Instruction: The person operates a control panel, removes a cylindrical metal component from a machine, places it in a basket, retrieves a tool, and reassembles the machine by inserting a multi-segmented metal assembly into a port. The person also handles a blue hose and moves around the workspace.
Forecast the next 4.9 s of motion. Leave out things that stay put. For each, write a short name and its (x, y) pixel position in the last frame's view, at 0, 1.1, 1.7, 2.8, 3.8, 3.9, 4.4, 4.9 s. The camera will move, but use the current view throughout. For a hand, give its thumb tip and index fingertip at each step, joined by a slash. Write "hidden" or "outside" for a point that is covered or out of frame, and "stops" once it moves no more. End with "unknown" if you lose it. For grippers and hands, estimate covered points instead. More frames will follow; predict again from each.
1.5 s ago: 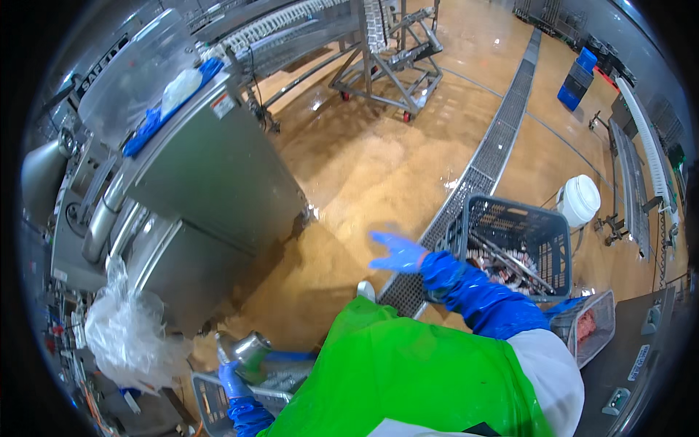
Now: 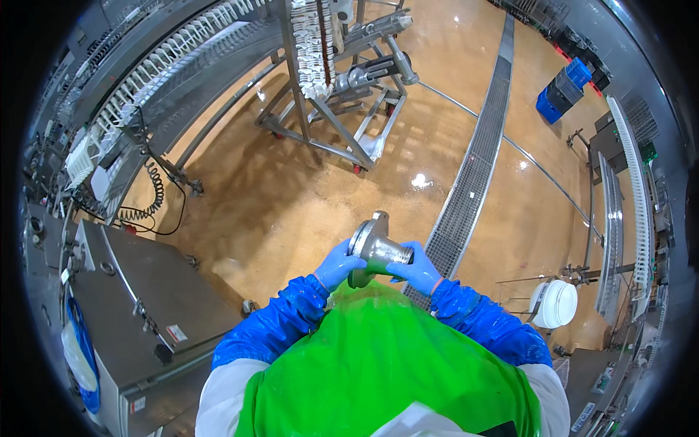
flanged steel nozzle: (377, 250) (454, 187) (388, 103) (358, 112) hidden hidden hidden hidden
left hand: (363, 264)/(372, 245) (263, 294)/(264, 300) (265, 273)/(268, 278) (410, 343)/(414, 341) (430, 339)/(424, 343) (430, 340)/(424, 343) (404, 337)/(397, 341) (383, 281)/(383, 283)
right hand: (388, 267)/(399, 249) (457, 189)/(466, 181) (391, 97)/(402, 98) (360, 112)/(364, 105) (334, 108)/(337, 104) (335, 108)/(339, 104) (337, 103)/(342, 101) (386, 125)/(383, 125)

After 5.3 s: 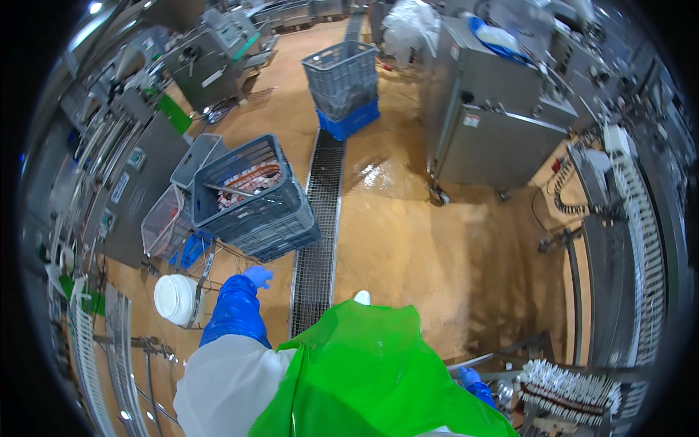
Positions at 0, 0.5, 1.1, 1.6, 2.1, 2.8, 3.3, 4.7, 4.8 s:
left hand: (269, 283)/(269, 279) (247, 302)/(245, 303) (260, 233)/(252, 230) (246, 229)/(249, 232) (237, 244)/(235, 253) (230, 158)/(222, 162) (227, 161)/(228, 168) (225, 127)/(218, 128) (219, 130)/(216, 136)
right hand: (458, 368)/(457, 371) (435, 259)/(440, 259) (453, 230)/(458, 235) (404, 99)/(405, 99) (392, 118)/(397, 120) (371, 68)/(377, 68) (315, 69)/(317, 63) (281, 68)/(284, 70) (276, 70)/(279, 72)

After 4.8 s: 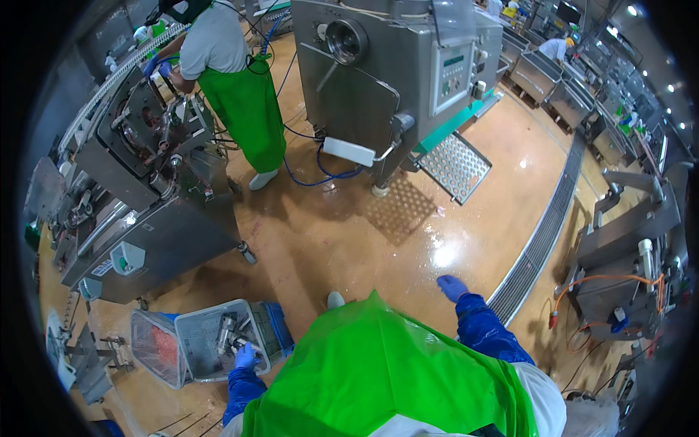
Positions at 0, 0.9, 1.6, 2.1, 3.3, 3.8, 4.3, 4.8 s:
left hand: (254, 348)/(249, 342) (250, 282)/(249, 286) (250, 329)/(250, 333) (315, 367)/(311, 365) (268, 344)/(272, 348) (245, 197)/(244, 197) outside outside
right hand: (440, 280)/(442, 280) (443, 197)/(444, 201) outside outside (407, 13)/(409, 11) (401, 38)/(406, 23) (395, 32)/(400, 27) (395, 29)/(397, 28)

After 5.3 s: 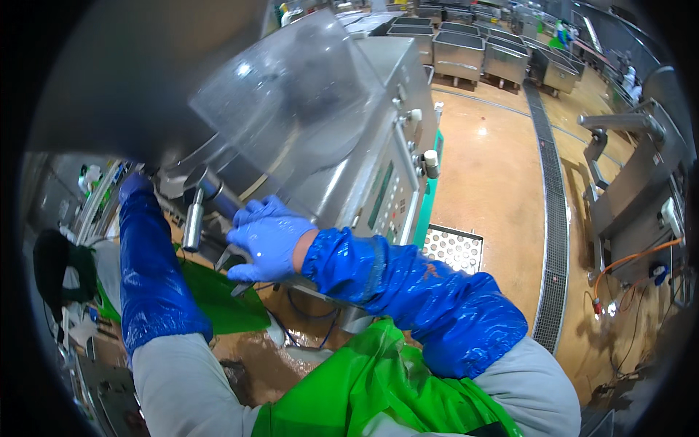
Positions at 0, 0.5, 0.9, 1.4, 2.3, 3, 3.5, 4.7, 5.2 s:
left hand: (141, 177)/(138, 180) (135, 177)/(131, 177) (145, 175)/(143, 172) (145, 174)/(141, 166) (307, 387)/(307, 386) outside outside (373, 422)/(375, 428) (361, 426)/(365, 428)
right hand: (238, 276)/(243, 244) (241, 280)/(244, 245) (245, 272)/(245, 236) (246, 271)/(238, 223) (259, 229)/(252, 204) (257, 217)/(255, 191) (325, 325)/(312, 312) (491, 293)/(493, 291) (491, 299)/(493, 298)

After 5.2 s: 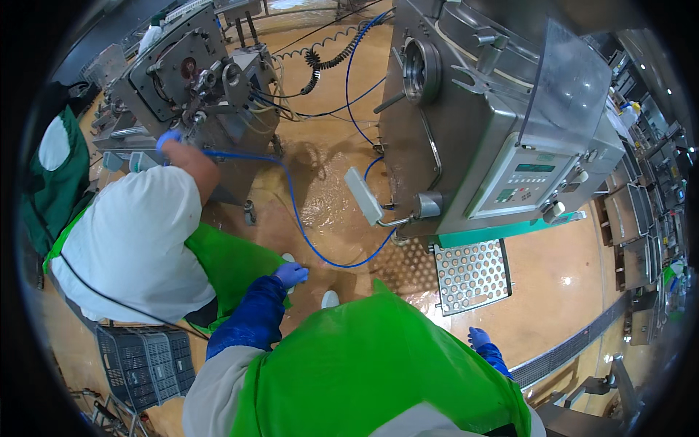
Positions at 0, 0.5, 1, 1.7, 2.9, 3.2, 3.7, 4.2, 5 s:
pair of steel feed screws: (425, 75) (425, 75) (425, 75) (425, 75) (437, 87) (434, 85) (420, 81) (403, 80) (386, 82)
left hand: (308, 270)/(304, 276) (336, 192)/(343, 203) (369, 141)/(378, 147) (400, 91)/(409, 94) (433, 85)/(437, 78) (428, 82)/(431, 76) (404, 76)/(405, 76) (384, 63)/(383, 68) (379, 64)/(385, 77)
right hand: (468, 327)/(467, 330) (473, 306)/(473, 304) (508, 214)/(506, 206) (495, 95)/(499, 88) (492, 92)/(498, 93) (497, 94)/(498, 96) (499, 97)/(498, 94) (449, 120)/(449, 105) (426, 89)/(425, 92)

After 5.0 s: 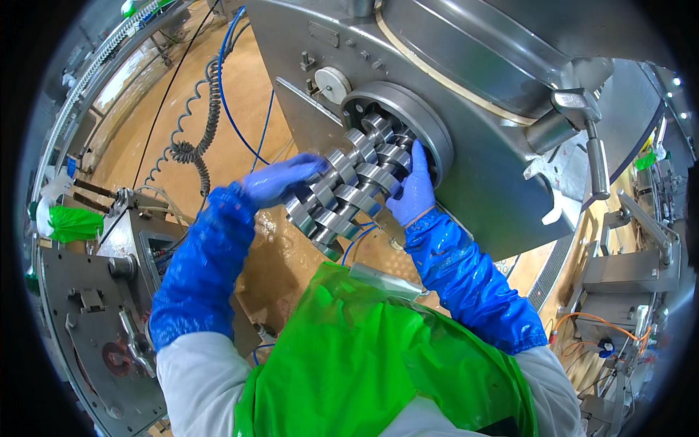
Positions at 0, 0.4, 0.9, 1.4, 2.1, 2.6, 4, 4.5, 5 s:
pair of steel feed screws: (347, 186) (340, 192) (331, 204) (331, 199) (318, 246) (377, 314) (535, 251) (521, 244) (522, 256)
left hand: (317, 164)/(329, 165) (349, 170)/(358, 164) (324, 189)/(338, 174) (331, 186)/(345, 181) (301, 283)/(306, 241) (353, 354)/(337, 306) (515, 268)/(513, 250) (507, 261)/(505, 247) (506, 269)/(509, 252)
right hand: (405, 154)/(393, 147) (396, 158)/(379, 154) (394, 158)/(365, 160) (403, 156)/(368, 159) (339, 233)/(327, 219) (393, 324)/(374, 297) (545, 260)/(539, 246) (526, 255)/(521, 241) (528, 276)/(515, 251)

